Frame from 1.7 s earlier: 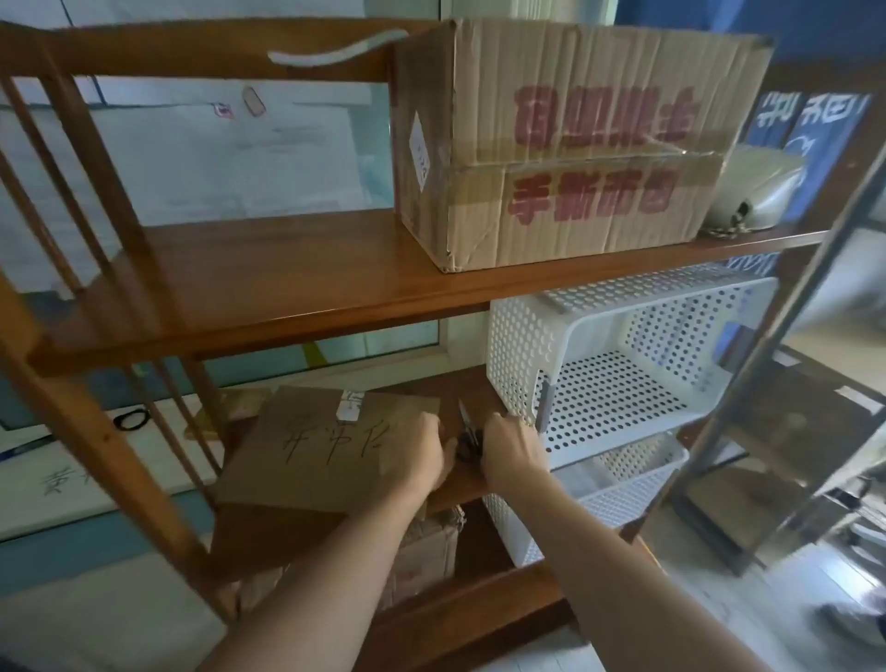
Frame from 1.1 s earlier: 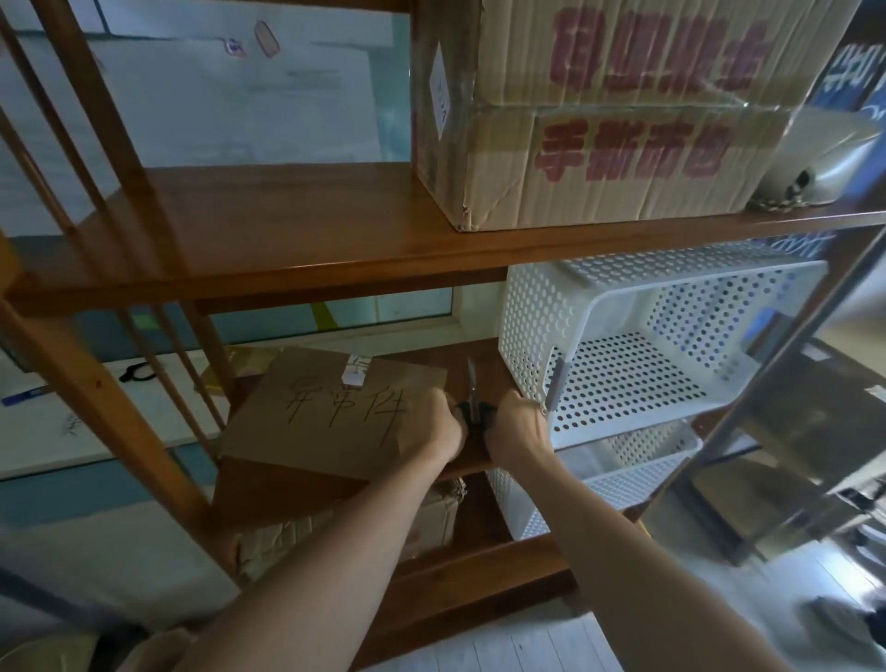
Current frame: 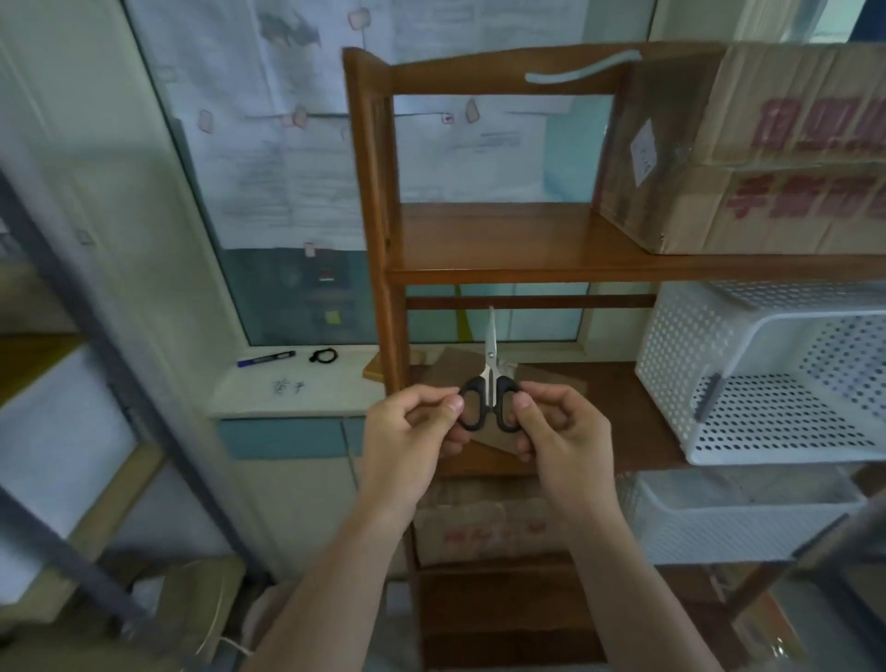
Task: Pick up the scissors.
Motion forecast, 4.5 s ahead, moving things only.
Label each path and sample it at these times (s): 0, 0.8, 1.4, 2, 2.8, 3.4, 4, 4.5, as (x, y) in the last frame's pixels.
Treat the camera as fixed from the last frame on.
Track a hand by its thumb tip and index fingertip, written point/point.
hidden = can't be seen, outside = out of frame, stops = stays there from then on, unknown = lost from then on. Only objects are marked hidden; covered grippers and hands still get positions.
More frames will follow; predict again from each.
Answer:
black-handled scissors: (490, 381) outside outside outside outside outside outside outside
left hand: (447, 403)/(454, 396) outside outside outside outside outside outside outside
right hand: (514, 401)/(512, 395) outside outside outside outside outside outside outside

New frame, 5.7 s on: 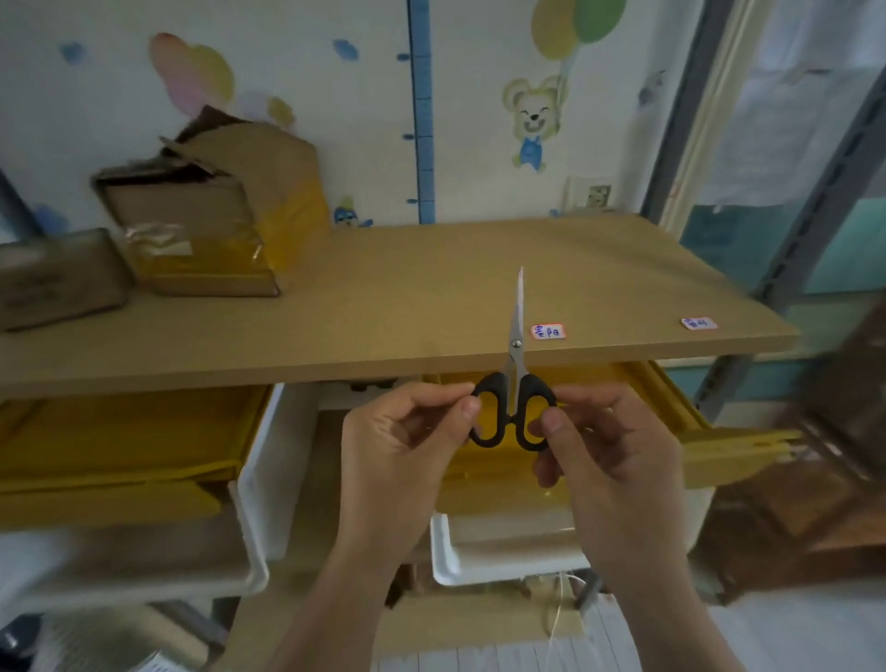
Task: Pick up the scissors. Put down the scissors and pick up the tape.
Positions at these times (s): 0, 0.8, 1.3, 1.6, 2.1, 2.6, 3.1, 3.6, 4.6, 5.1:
black-handled scissors: (515, 381) outside (300, 644) (297, 613) (289, 614) (298, 609) (321, 615) (326, 610) stops
left hand: (474, 405)/(476, 388) outside (288, 658)/(288, 650) (286, 621)/(287, 615) (281, 625)/(279, 620) (292, 614)/(291, 609) (315, 622)/(313, 620) (321, 620)/(319, 619) (313, 591)/(326, 572) (355, 575)/(361, 571)
right hand: (548, 416)/(555, 399) outside (317, 650)/(314, 655) (316, 619)/(313, 621) (310, 618)/(308, 619) (315, 613)/(315, 608) (334, 615)/(333, 610) (336, 620)/(342, 602) (373, 582)/(372, 572) (363, 575)/(355, 572)

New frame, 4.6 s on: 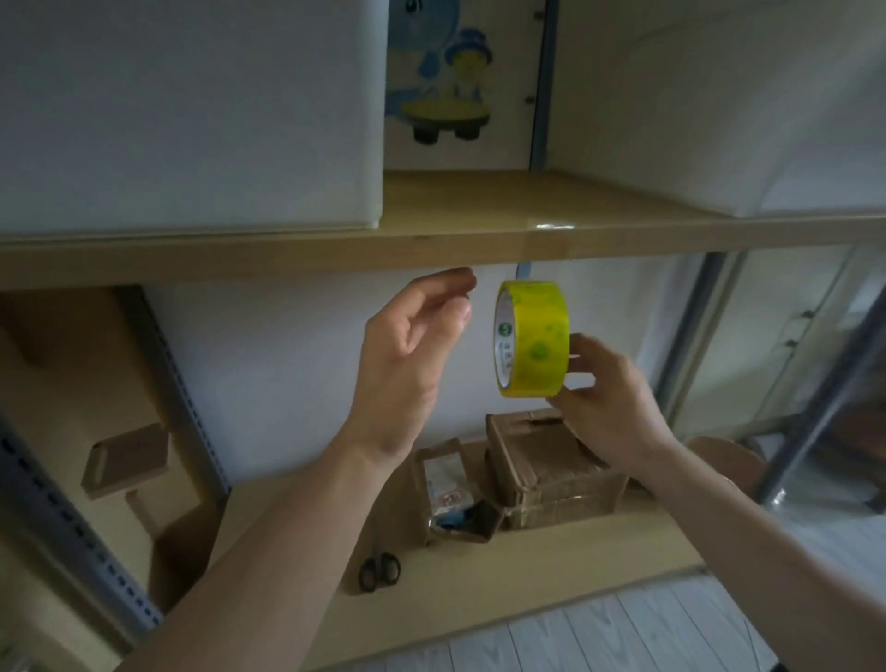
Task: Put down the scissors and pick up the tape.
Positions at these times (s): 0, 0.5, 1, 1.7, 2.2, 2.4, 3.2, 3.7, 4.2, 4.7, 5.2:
yellow tape roll: (532, 338) (528, 345) (548, 347) (547, 394) (451, 484) (440, 500) (441, 493) (429, 478) (427, 468) (370, 482) (350, 491)
small cardboard box with white label: (451, 492) (451, 492) (451, 492) (451, 492) (451, 492) (451, 492) (451, 492) (451, 492) (451, 492) (446, 480) (400, 477)
left hand: (467, 308)/(479, 286) (567, 256)/(563, 272) (572, 252)/(578, 260) (572, 311)/(583, 314) (465, 413)/(476, 418) (451, 430)/(460, 435) (448, 438)/(451, 433) (439, 426)/(438, 423) (435, 422)/(429, 423) (368, 435)/(365, 436) (349, 447)/(347, 448)
right hand: (539, 374)/(536, 350) (577, 269)/(554, 270) (586, 258)/(555, 269) (589, 313)/(567, 310) (471, 406)/(460, 390) (448, 412)/(442, 416) (443, 417)/(439, 418) (439, 413)/(436, 412) (491, 458)/(482, 455) (467, 510)/(456, 470) (420, 493)/(414, 460)

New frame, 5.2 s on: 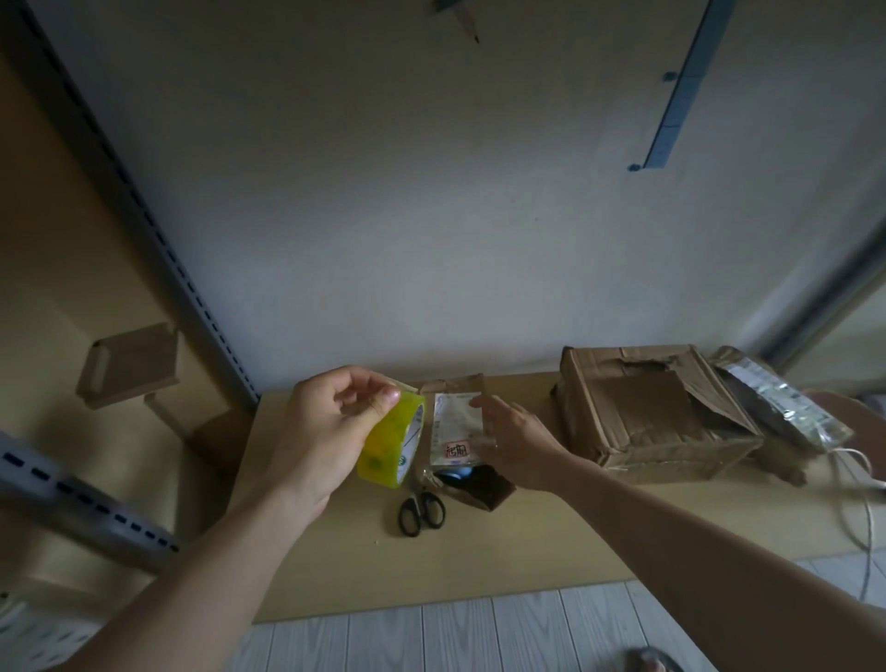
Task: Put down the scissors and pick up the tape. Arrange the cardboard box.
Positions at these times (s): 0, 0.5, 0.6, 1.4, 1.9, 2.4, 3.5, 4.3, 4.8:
yellow tape roll: (392, 439) (485, 461) (509, 465) (532, 482) (513, 520) outside (492, 655) (492, 641) (492, 641)
small cardboard box with white label: (461, 436) (526, 511) (526, 511) (526, 511) (526, 511) (526, 511) (526, 511) (507, 476) (538, 545)
left hand: (394, 392)/(392, 395) (489, 405)/(486, 410) (506, 405)/(505, 410) (523, 424)/(522, 404) (506, 511)/(484, 465) (509, 650)/(470, 664) (462, 559)/(448, 591) (469, 431)/(464, 413) (481, 458)/(468, 405)
right hand: (477, 443)/(472, 400) (490, 429)/(490, 395) (505, 425)/(504, 399) (536, 395)/(532, 396) (528, 452)/(529, 456) (483, 573)/(485, 575) (513, 536)/(525, 538) (498, 473)/(512, 441) (526, 431)/(519, 414)

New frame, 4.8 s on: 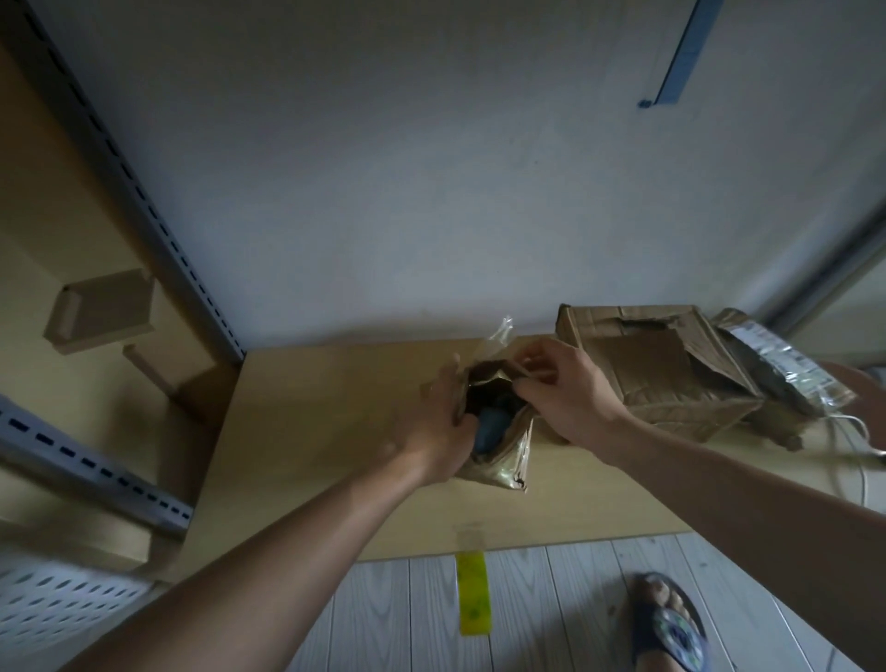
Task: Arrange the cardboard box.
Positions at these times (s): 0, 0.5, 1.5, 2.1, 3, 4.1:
left hand: (469, 409)/(457, 357) (470, 407)/(468, 370) (483, 381)/(469, 358) (505, 414)/(474, 362) (479, 439)/(468, 401) (428, 501)/(414, 486)
right hand: (516, 382)/(509, 365) (501, 361)/(498, 374) (501, 371)/(484, 372) (495, 380)/(502, 390) (541, 459)/(529, 404) (455, 471)/(457, 473)

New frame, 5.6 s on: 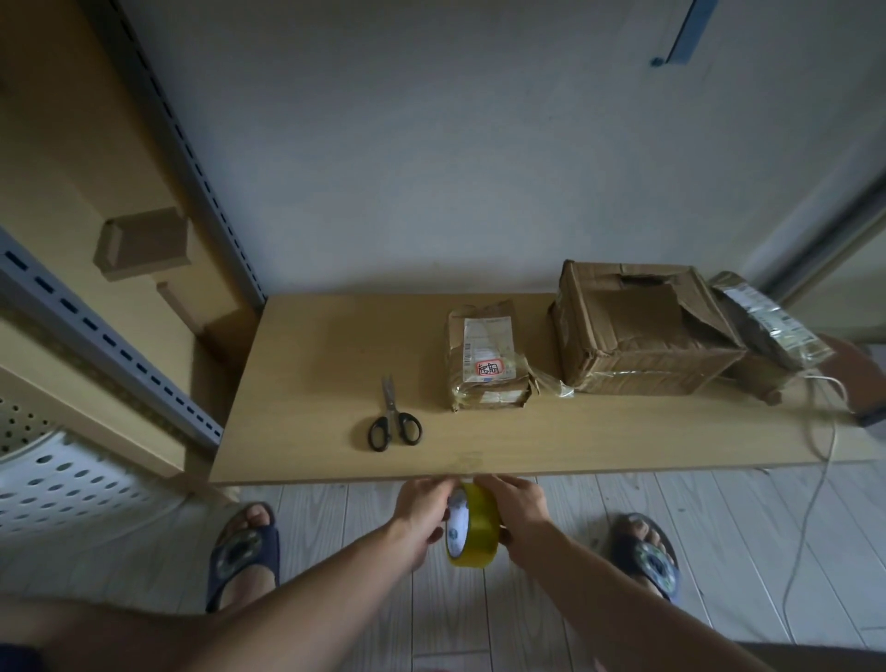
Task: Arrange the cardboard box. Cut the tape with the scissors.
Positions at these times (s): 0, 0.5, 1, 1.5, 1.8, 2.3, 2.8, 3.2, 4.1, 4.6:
black-handled scissors: (393, 418) (393, 418) (393, 418) (393, 418) (393, 418) (393, 418) (393, 418) (367, 418) (329, 350) (374, 346)
yellow tape roll: (472, 524) (494, 494) (487, 490) (491, 482) (472, 456) (432, 435) (354, 414) (330, 414) (338, 440) (390, 442)
left hand: (458, 475)/(462, 488) (472, 421)/(472, 429) (455, 394)/(453, 403) (453, 376)/(453, 378) (462, 381)/(458, 384) (460, 367)/(449, 371) (380, 348)/(380, 353) (340, 348)/(342, 353) (343, 379)/(364, 345) (382, 384)/(386, 348)
right hand: (473, 480)/(473, 481) (459, 459)/(469, 443) (452, 443)/(453, 446) (452, 440)/(466, 439) (453, 461)/(464, 411) (452, 429)/(452, 422) (404, 427)/(408, 438) (402, 420)/(413, 412) (371, 386)/(392, 367) (403, 383)/(413, 372)

